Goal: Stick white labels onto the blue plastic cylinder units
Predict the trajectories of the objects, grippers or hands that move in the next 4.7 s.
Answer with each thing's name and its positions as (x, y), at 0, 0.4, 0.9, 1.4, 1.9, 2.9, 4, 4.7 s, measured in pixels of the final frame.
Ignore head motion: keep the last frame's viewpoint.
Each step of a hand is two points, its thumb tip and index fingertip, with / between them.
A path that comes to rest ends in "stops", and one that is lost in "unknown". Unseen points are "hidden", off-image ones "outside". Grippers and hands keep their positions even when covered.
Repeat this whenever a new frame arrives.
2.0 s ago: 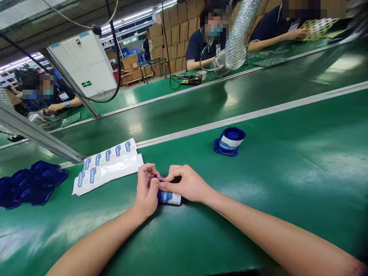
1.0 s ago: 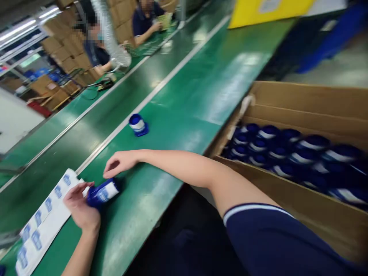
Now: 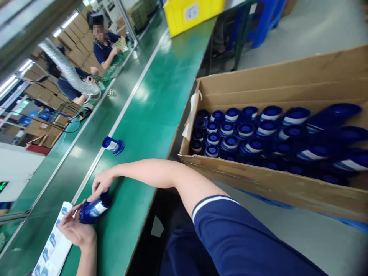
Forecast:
blue plastic cylinder unit: (95, 209) (92, 216) (82, 218) (73, 226) (79, 221) (80, 220) (82, 217) (81, 216)
left hand: (65, 222)/(73, 213) (66, 223)/(81, 211) (67, 223)/(81, 210) (76, 220)/(86, 209) (78, 217)/(88, 207) (95, 216)/(89, 206) (105, 215)/(87, 209) (105, 213)/(86, 207)
right hand: (91, 207)/(97, 200) (93, 215)/(96, 204) (85, 214)/(92, 197) (82, 216)/(81, 211) (85, 211)/(87, 202) (84, 210)/(89, 206) (94, 219)/(90, 203) (84, 203)/(90, 197)

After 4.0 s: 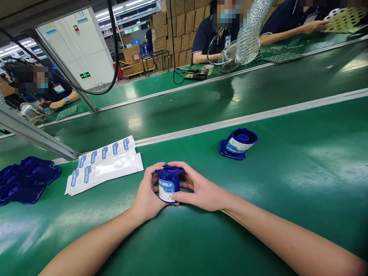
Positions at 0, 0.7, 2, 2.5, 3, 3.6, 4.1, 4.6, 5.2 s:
blue plastic cylinder unit: (168, 184) (168, 182) (169, 189) (169, 187) (163, 174) (198, 156) (203, 150) stops
left hand: (182, 205)/(163, 171) (182, 202)/(161, 166) (171, 188)/(163, 177) (177, 202)/(164, 170) (174, 190)/(158, 162) (116, 186)/(173, 166) (118, 189)/(183, 177) (132, 206)/(167, 162) (154, 169)/(145, 147)
right hand: (172, 197)/(167, 166) (178, 171)/(169, 160) (170, 180)/(164, 172) (172, 179)/(167, 172) (168, 200)/(169, 158) (194, 154)/(195, 137) (165, 207)/(154, 192) (179, 173)/(175, 175) (177, 174)/(176, 173)

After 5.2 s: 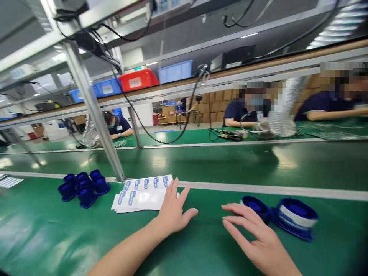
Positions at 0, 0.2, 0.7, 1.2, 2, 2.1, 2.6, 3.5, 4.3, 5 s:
blue plastic cylinder unit: (101, 186) (101, 186) (101, 186) (101, 186) (97, 191) (118, 195) (193, 223) (193, 250) (199, 234) (193, 241)
white and blue label sticker: (136, 198) (136, 198) (136, 198) (107, 219) (108, 188) (109, 181) (172, 255) (205, 193) (200, 194) (200, 193)
left hand: (196, 212)/(187, 188) (175, 197)/(164, 179) (177, 198)/(163, 180) (175, 195)/(160, 179) (176, 193)/(168, 179) unknown

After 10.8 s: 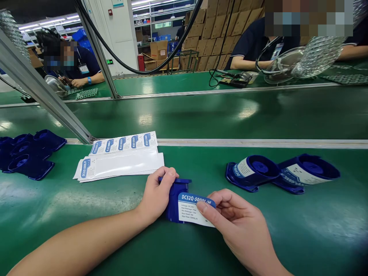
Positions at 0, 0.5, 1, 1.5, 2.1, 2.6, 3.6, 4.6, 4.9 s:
blue plastic cylinder unit: (178, 200) (178, 201) (178, 201) (178, 200) (182, 203) (183, 209) (189, 213) (179, 185) (189, 180)
white and blue label sticker: (197, 209) (196, 209) (196, 208) (195, 208) (198, 212) (198, 219) (199, 220) (189, 184) (199, 179)
left hand: (174, 167)/(178, 180) (174, 167)/(178, 181) (175, 167)/(178, 181) (174, 168)/(178, 180) (179, 173)/(180, 182) (186, 184)/(185, 188) (188, 187)/(178, 198) (157, 169)/(169, 171) (183, 183)/(173, 166)
right hand: (198, 200)/(207, 210) (198, 198)/(207, 208) (197, 199)/(205, 209) (197, 198)/(205, 208) (196, 199)/(197, 176) (185, 206)/(185, 183) (188, 210)/(187, 187) (180, 219)/(196, 167) (196, 203)/(203, 163)

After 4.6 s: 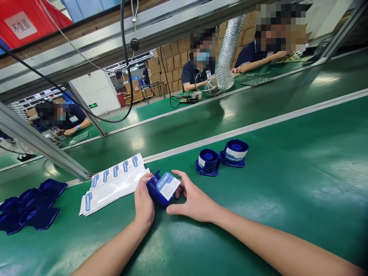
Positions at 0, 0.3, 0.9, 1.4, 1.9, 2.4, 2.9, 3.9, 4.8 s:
blue plastic cylinder unit: (162, 189) (167, 182) (170, 189) (168, 192) (169, 194) (170, 195) (170, 196) (168, 195) (170, 199)
white and blue label sticker: (168, 186) (173, 180) (174, 187) (171, 190) (172, 194) (173, 194) (173, 195) (172, 193) (174, 198)
left hand: (142, 180)/(154, 181) (160, 184)/(155, 176) (172, 199)/(162, 173) (170, 200)/(167, 183) (173, 202)/(168, 186) (175, 201)/(170, 189) (175, 203)/(169, 191) (177, 209)/(168, 188) (176, 205)/(172, 195)
right hand: (166, 213)/(172, 172) (174, 197)/(175, 167) (176, 201)/(171, 176) (171, 203)/(166, 179) (173, 204)/(166, 180) (174, 204)/(167, 182) (175, 206)/(167, 183) (173, 204)/(166, 182) (174, 204)/(167, 188)

